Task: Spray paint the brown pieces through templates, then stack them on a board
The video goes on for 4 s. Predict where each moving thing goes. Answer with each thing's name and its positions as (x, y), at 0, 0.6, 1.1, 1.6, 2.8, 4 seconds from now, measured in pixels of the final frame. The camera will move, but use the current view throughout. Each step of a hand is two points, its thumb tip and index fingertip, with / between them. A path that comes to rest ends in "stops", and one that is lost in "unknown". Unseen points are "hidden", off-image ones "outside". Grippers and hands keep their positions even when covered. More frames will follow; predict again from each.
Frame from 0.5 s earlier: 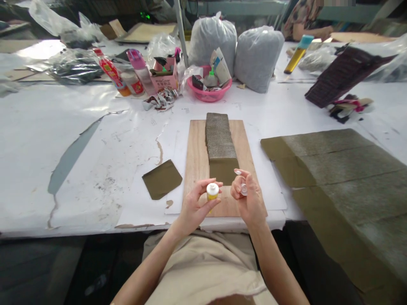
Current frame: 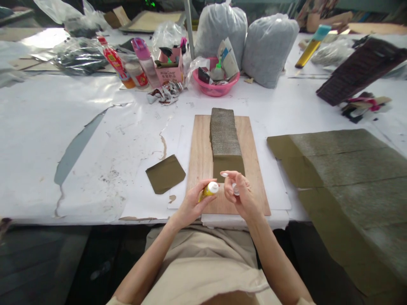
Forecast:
small white tube cap: (236, 190) (231, 194) (230, 197) (236, 199) hidden hidden
right hand: (237, 174)/(223, 175) (229, 176)/(217, 185) (227, 183)/(217, 186) (235, 183)/(221, 190) (227, 193)/(220, 181) (227, 193)/(220, 182)

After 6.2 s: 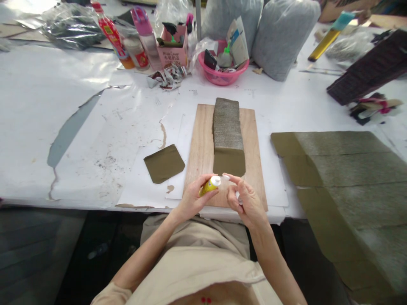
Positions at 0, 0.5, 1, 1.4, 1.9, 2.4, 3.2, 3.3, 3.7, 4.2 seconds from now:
yellow tube with white nozzle: (211, 185) (190, 180) (174, 182) (158, 180) (158, 182) (146, 181) (142, 186) (137, 186) (153, 190) (152, 187)
small white tube cap: (239, 199) (238, 195) (232, 193) (231, 193) (229, 194) (228, 193) (226, 189) stops
left hand: (217, 191)/(216, 179) (199, 180)/(198, 174) (185, 182)/(184, 170) (169, 182)/(164, 168) (166, 183)/(153, 170) (153, 185)/(139, 178) (147, 189)/(133, 182) (148, 190)/(131, 183) (158, 193)/(149, 184) (161, 190)/(142, 175)
right hand: (239, 181)/(223, 177) (239, 179)/(226, 175) (233, 178)/(222, 174) (230, 177)/(219, 173) (227, 177)/(217, 173) (227, 177)/(217, 174) (225, 175)/(216, 172) (224, 175)/(215, 171) (223, 174)/(214, 171) (221, 176)/(213, 173)

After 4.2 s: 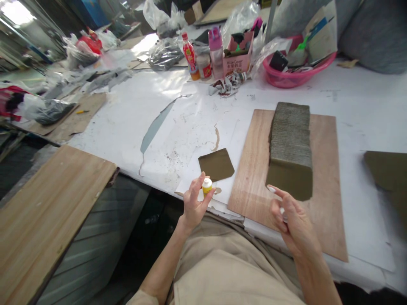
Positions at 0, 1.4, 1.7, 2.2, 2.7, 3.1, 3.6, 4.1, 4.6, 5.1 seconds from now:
yellow tube with white nozzle: (207, 187) (228, 198) (231, 201) (243, 203) (247, 204) (247, 204) (249, 203) (250, 200) stops
small white tube cap: (283, 213) (280, 219) (280, 219) (276, 227) (272, 234) (279, 233) (275, 230) hidden hidden hidden
left hand: (213, 192)/(202, 175) (236, 198)/(226, 174) (242, 199)/(231, 173) (254, 202)/(244, 173) (256, 205)/(250, 178) (256, 205)/(251, 178) (256, 201)/(252, 175) stops
right hand: (283, 196)/(269, 189) (279, 200)/(263, 193) (281, 201)/(264, 192) (270, 211)/(253, 199) (267, 211)/(251, 202) (278, 211)/(258, 208) (276, 214)/(258, 198) (262, 216)/(258, 194) (256, 218)/(258, 194) (262, 215)/(257, 196)

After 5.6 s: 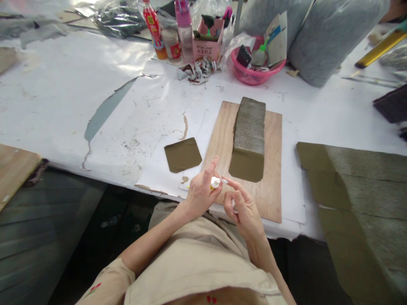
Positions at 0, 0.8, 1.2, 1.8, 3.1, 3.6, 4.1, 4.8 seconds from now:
yellow tube with white nozzle: (214, 183) (215, 186) (215, 186) (205, 186) (209, 188) (214, 192) (180, 186) (147, 201)
small white tube cap: (234, 206) (237, 200) (240, 202) (241, 197) (229, 189) (228, 186) (227, 183) (216, 191)
left hand: (220, 182)/(217, 157) (222, 185)/(216, 158) (223, 184)/(215, 158) (218, 184)/(205, 155) (221, 184)/(211, 152) (230, 191)/(218, 160) (193, 189)/(189, 169) (154, 200)/(150, 200)
right hand: (236, 189)/(223, 181) (239, 182)/(219, 180) (243, 185)/(226, 185) (257, 181)/(239, 169) (235, 178)/(235, 169) (226, 174)/(224, 169) (232, 174)/(231, 168) (219, 178)/(217, 171)

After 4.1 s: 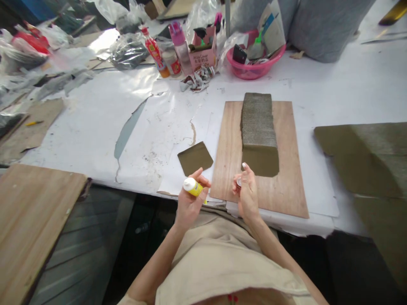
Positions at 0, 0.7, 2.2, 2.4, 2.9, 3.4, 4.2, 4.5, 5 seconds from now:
yellow tube with white nozzle: (194, 188) (168, 206) (191, 201) (197, 199) (202, 198) (203, 197) stops
small white tube cap: (240, 181) (229, 190) (206, 212) (214, 211) (221, 207) (223, 208) (226, 207) (222, 211) (227, 204)
left hand: (206, 190)/(200, 171) (175, 204)/(171, 205) (197, 199)/(195, 194) (203, 197)/(202, 192) (205, 196)/(206, 191) (207, 196)/(206, 190) (206, 195)/(206, 189) (205, 194)/(205, 188) (203, 194)/(203, 188)
right hand: (243, 171)/(242, 165) (230, 177)/(228, 170) (204, 195)/(190, 196) (212, 194)/(198, 197) (219, 190)/(205, 196) (219, 193)/(209, 194) (222, 192)/(210, 191) (219, 195)/(207, 195) (230, 188)/(213, 193)

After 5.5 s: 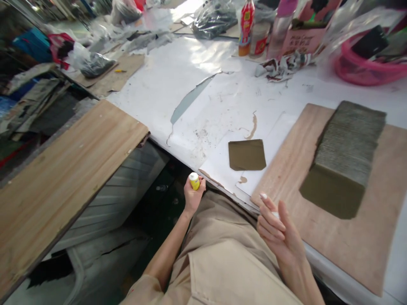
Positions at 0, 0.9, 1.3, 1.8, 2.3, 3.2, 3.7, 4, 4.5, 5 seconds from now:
yellow tube with white nozzle: (195, 181) (196, 178) (190, 177) (191, 178) (194, 177) (190, 179) (220, 192) (235, 197) (244, 198) (247, 198)
small white tube cap: (275, 216) (266, 212) (267, 211) (264, 210) (262, 210) (258, 208) (258, 211) (277, 223) (287, 230) (286, 233)
left hand: (205, 180)/(201, 180) (201, 179)/(199, 180) (196, 176)/(194, 177) (197, 176)/(195, 175) (198, 176)/(196, 175) (197, 176)/(195, 176) (232, 192)/(230, 189) (246, 198)/(245, 195) (250, 200)/(250, 196) (250, 200)/(252, 195)
right hand: (278, 202)/(264, 199) (266, 199)/(256, 197) (266, 197)/(257, 195) (265, 197)/(257, 196) (262, 198)/(252, 196) (258, 196)/(248, 194) (256, 195)/(241, 193) (272, 204)/(252, 198) (285, 210)/(263, 200) (282, 213)/(262, 197)

